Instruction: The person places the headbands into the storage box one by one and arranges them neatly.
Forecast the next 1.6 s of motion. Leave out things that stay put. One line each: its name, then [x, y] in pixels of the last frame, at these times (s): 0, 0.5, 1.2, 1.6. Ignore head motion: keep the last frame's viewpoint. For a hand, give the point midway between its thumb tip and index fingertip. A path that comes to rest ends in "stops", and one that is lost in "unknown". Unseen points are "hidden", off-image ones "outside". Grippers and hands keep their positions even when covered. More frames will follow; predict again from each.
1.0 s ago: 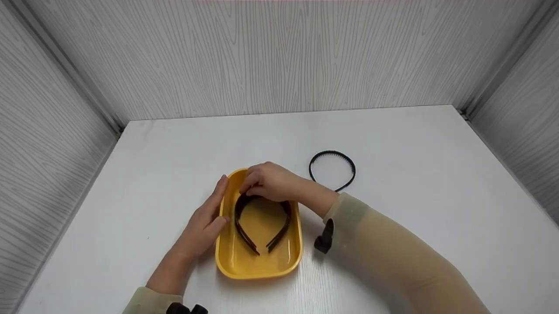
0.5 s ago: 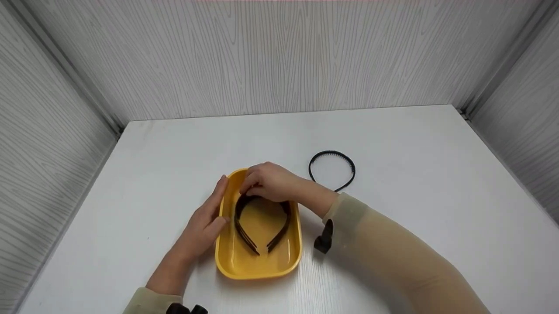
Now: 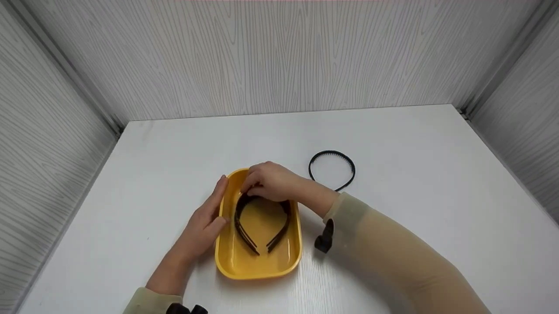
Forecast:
right hand: [241, 189] [241, 190] [246, 177] [267, 151]

